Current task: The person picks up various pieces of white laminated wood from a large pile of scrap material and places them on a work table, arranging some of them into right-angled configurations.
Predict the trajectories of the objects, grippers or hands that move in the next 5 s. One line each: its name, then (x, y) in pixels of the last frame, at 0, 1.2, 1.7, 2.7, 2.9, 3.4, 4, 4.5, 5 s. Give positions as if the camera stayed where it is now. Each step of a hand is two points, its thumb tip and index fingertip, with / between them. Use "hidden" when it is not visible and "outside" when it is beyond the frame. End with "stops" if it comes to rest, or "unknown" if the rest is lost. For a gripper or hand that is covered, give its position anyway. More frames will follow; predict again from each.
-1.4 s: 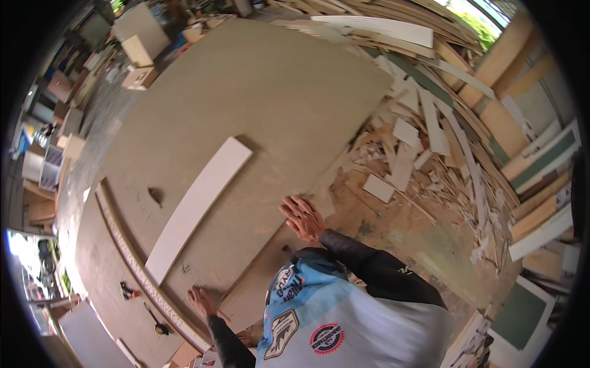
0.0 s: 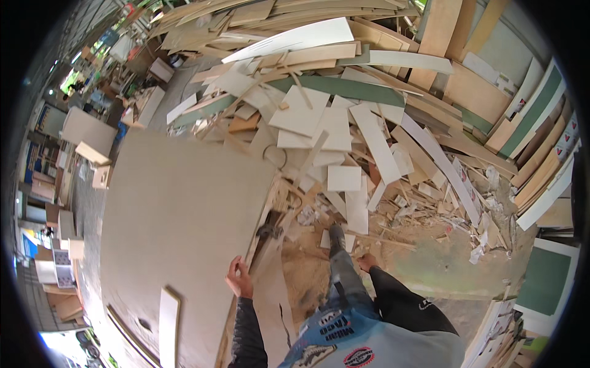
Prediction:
square white laminated panel: (323, 132) (307, 101) (315, 58) (184, 296) outside outside outside outside outside
long white laminated plank: (168, 331) (168, 331) (168, 331) (168, 331) (168, 331) (168, 331) (168, 331) (167, 331) (180, 330)
left hand: (242, 262)/(241, 258) (263, 172)/(250, 165) (264, 171)/(250, 163) (222, 307)/(221, 287) outside/(234, 359) outside outside outside outside
right hand: (357, 259)/(360, 263) (343, 123)/(343, 127) (332, 112)/(336, 109) (341, 239)/(321, 220) (313, 260)/(303, 255) outside outside (179, 333)/(156, 319) (200, 332)/(178, 314)

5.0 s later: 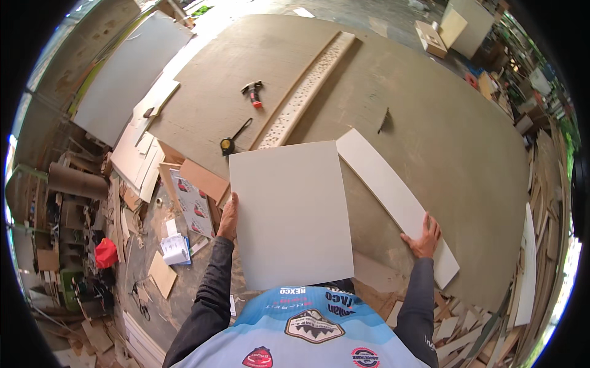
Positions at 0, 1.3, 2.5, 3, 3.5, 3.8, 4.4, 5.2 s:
square white laminated panel: (291, 216) (321, 174) (324, 178) (389, 221) (375, 203) (329, 193) (313, 190) (318, 171)
long white laminated plank: (402, 202) (459, 270) stops
left hand: (232, 193)/(248, 198) (299, 215)/(309, 181) (292, 208)/(288, 201) (324, 223)/(323, 210) (312, 157)/(296, 124) (284, 184)/(273, 154) (253, 222)/(251, 219) (269, 207)/(267, 199)
right hand: (402, 235)/(429, 213) (317, 240)/(341, 218) (346, 230)/(349, 223) (373, 270)/(374, 270) (428, 230)/(439, 234) (385, 209)/(379, 223) (353, 205)/(354, 211) (349, 199)/(363, 188)

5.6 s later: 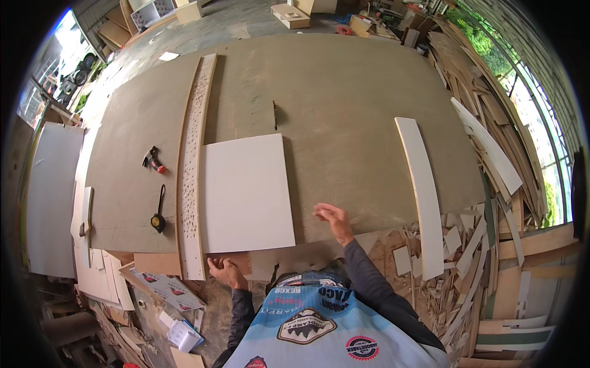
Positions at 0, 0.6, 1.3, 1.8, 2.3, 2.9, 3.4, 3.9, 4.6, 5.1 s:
square white laminated panel: (247, 193) (247, 193) (247, 193) (247, 193) (246, 193) (245, 184) (244, 174) (245, 160) (244, 155) (243, 144)
left hand: (225, 260)/(212, 256) (250, 257)/(236, 248) (266, 273)/(252, 266) (258, 260)/(251, 222) (247, 255)/(256, 211) (245, 245)/(252, 201) (244, 234)/(249, 191) (243, 218)/(249, 175) (241, 211)/(248, 168) (240, 198)/(247, 157)
right hand: (325, 210)/(320, 204) (455, 217)/(453, 218) (460, 196)/(453, 205) (441, 195)/(448, 194) (369, 205)/(376, 196) (372, 198)/(377, 192) (373, 184)/(379, 178) (373, 176)/(378, 171) stops

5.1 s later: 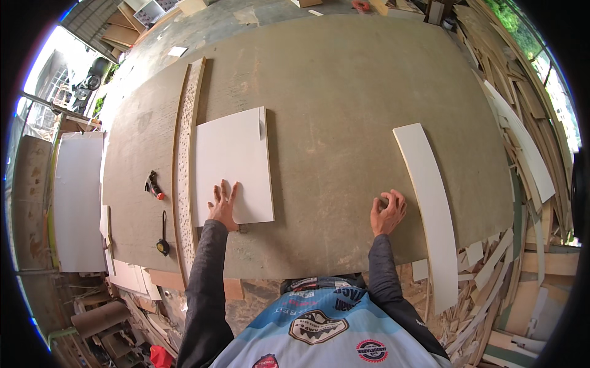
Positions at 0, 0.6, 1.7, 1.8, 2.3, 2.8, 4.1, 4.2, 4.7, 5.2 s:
square white laminated panel: (232, 167) (232, 152) (232, 126) (232, 125) hidden hidden (222, 86) (232, 84) stops
thin white offcut strip: hidden hidden hidden hidden hidden hidden (259, 93) (259, 93) (263, 96) (274, 95)
left hand: (233, 225)/(236, 182) (231, 209)/(236, 165) (229, 182)/(234, 139) (230, 181)/(235, 138) unknown

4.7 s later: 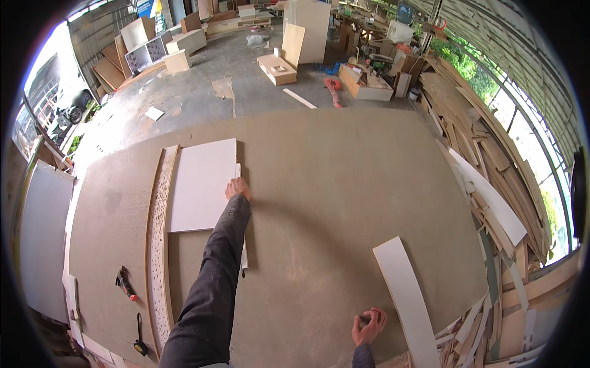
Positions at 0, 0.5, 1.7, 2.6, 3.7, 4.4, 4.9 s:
square white laminated panel: (203, 184) (203, 184) (203, 184) (215, 179) (101, 321) stops
thin white offcut strip: (242, 218) (254, 218) (505, 262) hidden hidden hidden hidden
left hand: (241, 184)/(240, 185) (251, 188)/(250, 186) (221, 322)/(216, 318) (221, 317)/(213, 313) (225, 359)/(211, 348) (218, 357)/(205, 348) (280, 358)/(271, 351)
right hand: (359, 318)/(368, 315) (359, 319)/(368, 316) (471, 275)/(480, 270) (231, 178)/(237, 178) (117, 329)/(120, 327) (166, 350)/(166, 347) outside/(400, 362)

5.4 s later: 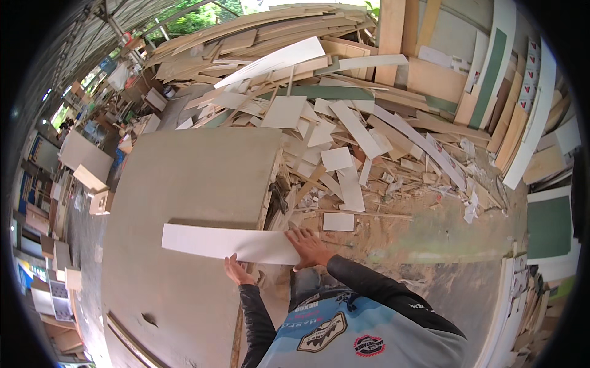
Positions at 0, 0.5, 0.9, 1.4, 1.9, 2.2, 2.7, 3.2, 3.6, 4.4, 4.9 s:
long white laminated plank: (235, 245) (242, 188) (280, 122) (274, 131) (266, 142) (267, 137) (291, 102) (312, 104) (318, 99) (256, 101) (239, 145)
left hand: (232, 256)/(231, 254) (243, 203)/(241, 201) (256, 152)/(252, 150) (259, 138)/(246, 138) (260, 139)/(249, 138) (260, 140)/(251, 139) (259, 140)/(251, 139) (259, 141)/(251, 140) (258, 142)/(250, 141) (251, 122)/(235, 132) (245, 139)/(227, 147)
right hand: (298, 267)/(289, 231) (305, 210)/(300, 175) (330, 163)/(334, 135) (314, 150)/(313, 131) (307, 161)/(304, 143) (307, 152)/(304, 135) (315, 132)/(320, 116) (332, 141)/(341, 130) (343, 122)/(332, 131) (312, 133)/(306, 122) (291, 113)/(271, 109)

